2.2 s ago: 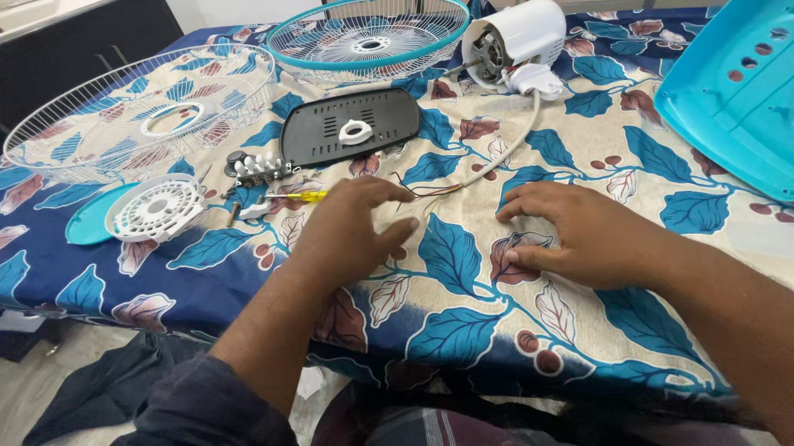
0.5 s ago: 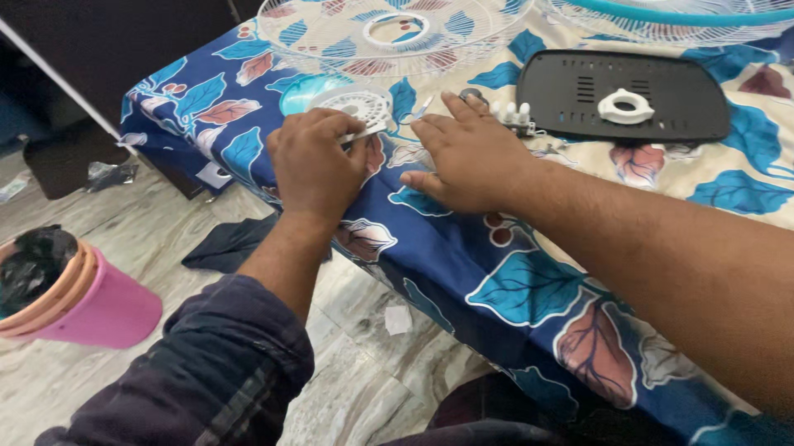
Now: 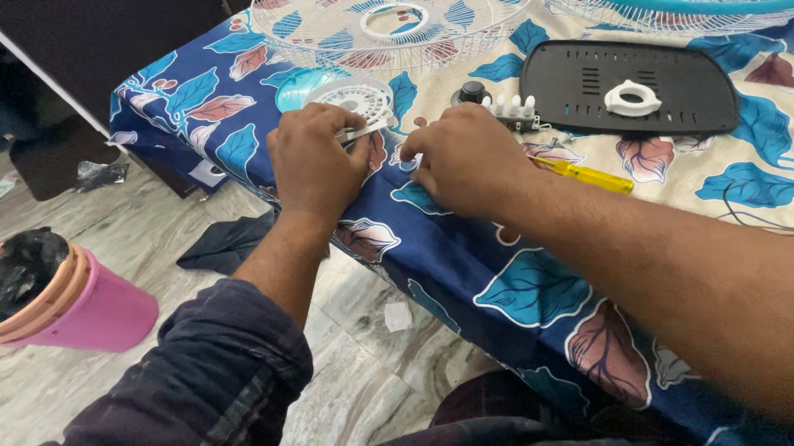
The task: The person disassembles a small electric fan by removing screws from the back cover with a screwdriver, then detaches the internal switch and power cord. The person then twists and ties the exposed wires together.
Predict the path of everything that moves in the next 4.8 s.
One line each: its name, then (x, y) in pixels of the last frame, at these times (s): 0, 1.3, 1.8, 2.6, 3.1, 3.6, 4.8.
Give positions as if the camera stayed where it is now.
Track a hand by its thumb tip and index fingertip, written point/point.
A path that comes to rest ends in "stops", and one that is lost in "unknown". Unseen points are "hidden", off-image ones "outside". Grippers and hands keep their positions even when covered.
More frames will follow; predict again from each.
small metal scissors: hidden hidden (412, 139) outside outside outside outside
white cable with exposed wires: (738, 216) (738, 216) (738, 216) (738, 216) (738, 216) outside (779, 211)
left hand: (365, 138)/(360, 124) (365, 137)/(361, 124) (366, 135)/(361, 123) (374, 121)/(362, 107) (718, 211)/(680, 178) outside outside
right hand: (419, 181)/(411, 159) (445, 172)/(411, 158) (414, 180)/(443, 149) outside outside outside outside

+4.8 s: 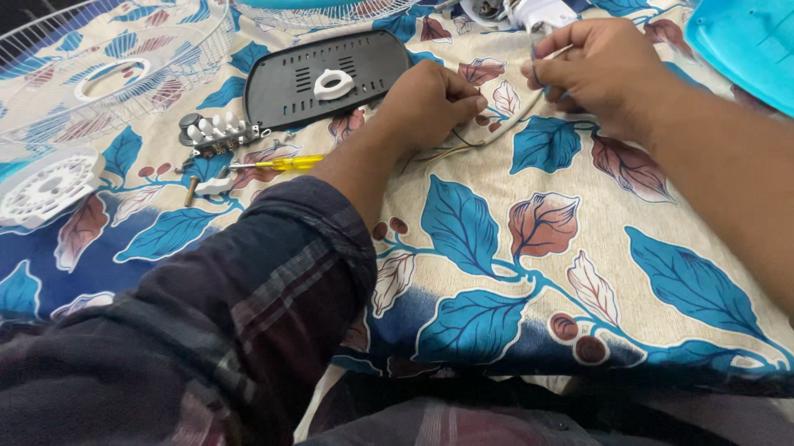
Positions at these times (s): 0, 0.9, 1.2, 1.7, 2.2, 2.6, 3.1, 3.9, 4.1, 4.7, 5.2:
small metal scissors: (535, 59) (515, 86) (501, 109) (493, 116) (496, 111) (495, 107) (496, 110) (491, 103) stops
white cable with exposed wires: (496, 134) (492, 133) (483, 144) (477, 147) (481, 147) stops
left hand: (483, 106)/(476, 106) (474, 100)/(465, 91) (471, 107)/(462, 103) (477, 98)/(468, 98) (478, 98)/(475, 92) (474, 94)/(477, 88) (483, 90)/(476, 94) (476, 86)/(476, 92) (476, 86)/(475, 91) (470, 89)/(471, 90) (470, 89)/(472, 90)
right hand: (532, 82)/(535, 75) (513, 111)/(529, 103) (508, 136)/(521, 112) (499, 141)/(505, 133) (497, 133)/(505, 123) (498, 134)/(505, 118) (499, 136)/(503, 120) (495, 134)/(506, 105) (493, 133)/(505, 104) (501, 131)/(499, 102) (502, 126)/(497, 110)

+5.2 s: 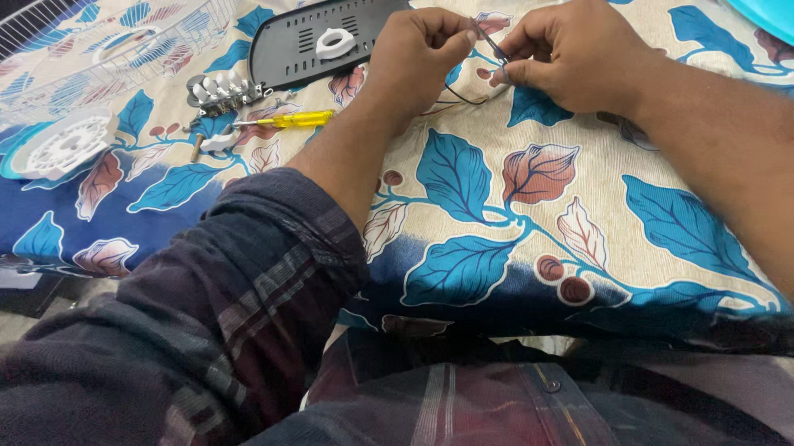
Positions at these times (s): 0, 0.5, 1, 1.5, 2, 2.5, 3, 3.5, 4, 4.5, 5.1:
small metal scissors: (498, 51) (540, 28) (544, 48) hidden hidden hidden hidden hidden hidden hidden hidden
white cable with exposed wires: (489, 98) (499, 92) (503, 91) (498, 94) (507, 91) (501, 95) (503, 93) (495, 95) (504, 92) (502, 97) (508, 89)
left hand: (472, 36)/(475, 38) (482, 30)/(477, 32) (478, 54)/(480, 34) (486, 66)/(485, 35) (483, 64)/(483, 34) (492, 66)/(485, 29) (480, 66)/(475, 32) (486, 70)/(480, 29) (491, 70)/(484, 30) (496, 75)/(490, 33) (496, 69)/(490, 27)
right hand: (506, 76)/(502, 60) (547, 61)/(553, 37) (562, 53)/(557, 22) (505, 53)/(510, 45) (523, 25)/(524, 37) (502, 50)/(514, 55) (531, 20)/(531, 25) (494, 34)/(518, 58) (516, 53)/(514, 40) (503, 53)/(514, 53) (526, 24)/(515, 36)

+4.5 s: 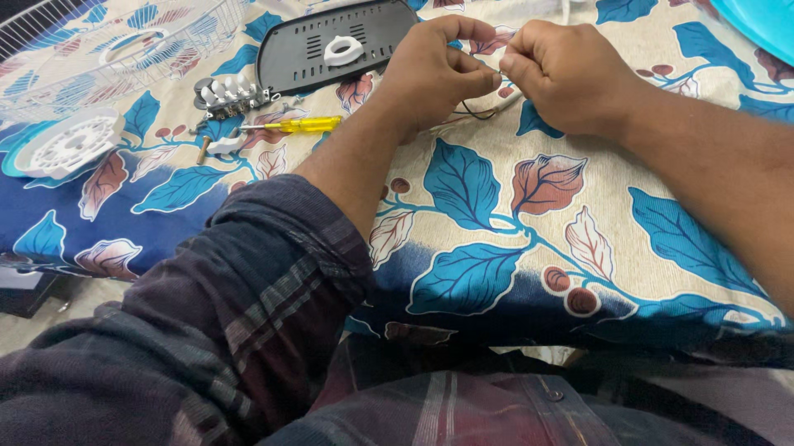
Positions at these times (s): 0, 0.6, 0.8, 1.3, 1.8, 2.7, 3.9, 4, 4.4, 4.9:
left hand: (497, 84)/(491, 43) (497, 78)/(491, 37) (501, 77)/(495, 34) (499, 78)/(495, 35) (501, 68)/(492, 27) (502, 70)/(491, 30) (502, 68)/(493, 23) (501, 68)/(491, 23) (502, 67)/(494, 25) (493, 66)/(488, 25)
right hand: (505, 63)/(514, 63) (527, 35)/(516, 47) (511, 59)/(514, 63) (518, 33)/(521, 77) (508, 48)/(515, 73) (515, 47)/(520, 66) (513, 29)/(527, 72) (517, 26)/(529, 72) (514, 43)/(522, 69) (576, 32)/(593, 38)

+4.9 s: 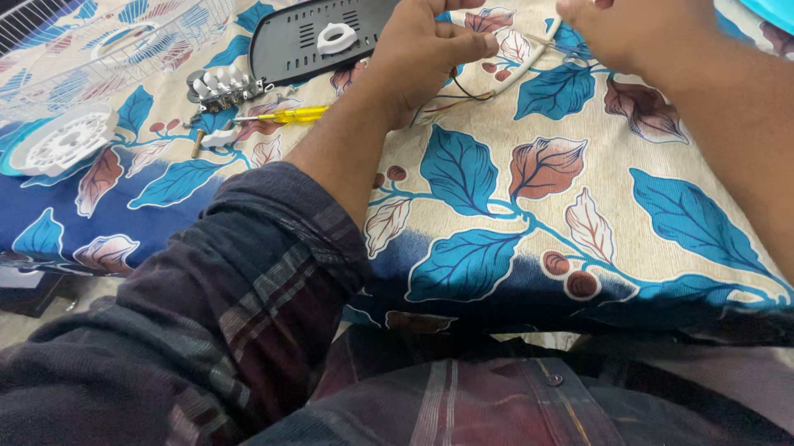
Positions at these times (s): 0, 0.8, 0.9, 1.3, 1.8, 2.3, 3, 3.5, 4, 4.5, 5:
small metal scissors: (564, 52) (561, 57) (558, 55) (517, 46) (519, 21) (525, 21) (511, 29) (513, 27) (513, 26) (517, 36) (521, 35)
left hand: (490, 51)/(485, 8) (490, 54)/(482, 15) (489, 53)/(481, 14) (496, 42)/(495, 9) (506, 19)/(512, 32) (491, 20)/(486, 21) (486, 26)/(491, 17) stops
right hand: (576, 14)/(593, 20) (578, 68)/(578, 41) (578, 71)/(578, 42) (531, 49)/(524, 35) (513, 22)/(509, 27) (530, 25)/(510, 32) (522, 27)/(504, 52) (522, 31)/(506, 51) (521, 46)/(513, 65) (519, 55)/(514, 68) (523, 61)/(517, 69)

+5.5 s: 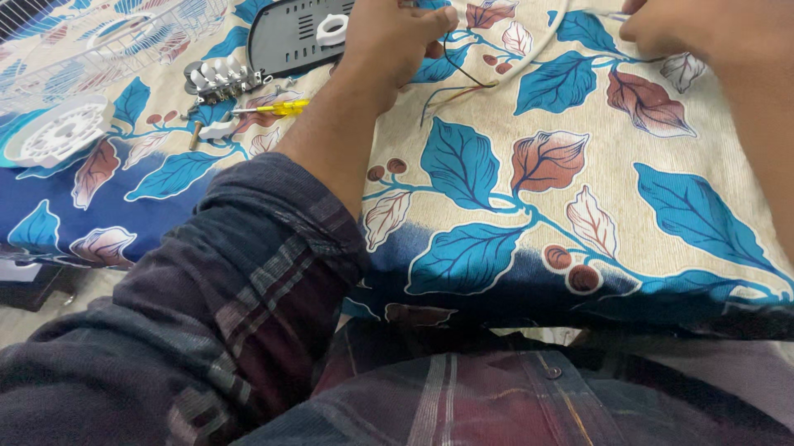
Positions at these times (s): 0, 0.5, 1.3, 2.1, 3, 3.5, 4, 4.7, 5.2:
small metal scissors: (617, 16) (623, 53) (623, 53) (623, 53) (623, 53) (617, 57) (608, 47) (594, 45) (582, 39)
left hand: (456, 17)/(443, 8) (426, 15)/(417, 3) (453, 84)/(447, 74) (498, 56)/(498, 49) (480, 61)/(476, 57) (482, 63)/(476, 58) (482, 64)/(476, 58) (480, 71)/(475, 64) (480, 73)/(474, 66)
right hand: (627, 32)/(629, 13) (627, 29)/(627, 22) (628, 40)/(651, 32) (525, 54)/(524, 54) (627, 45)/(631, 39) (607, 63)/(625, 55) (604, 60)/(614, 43) (599, 64)/(599, 57) (580, 61)/(586, 46)

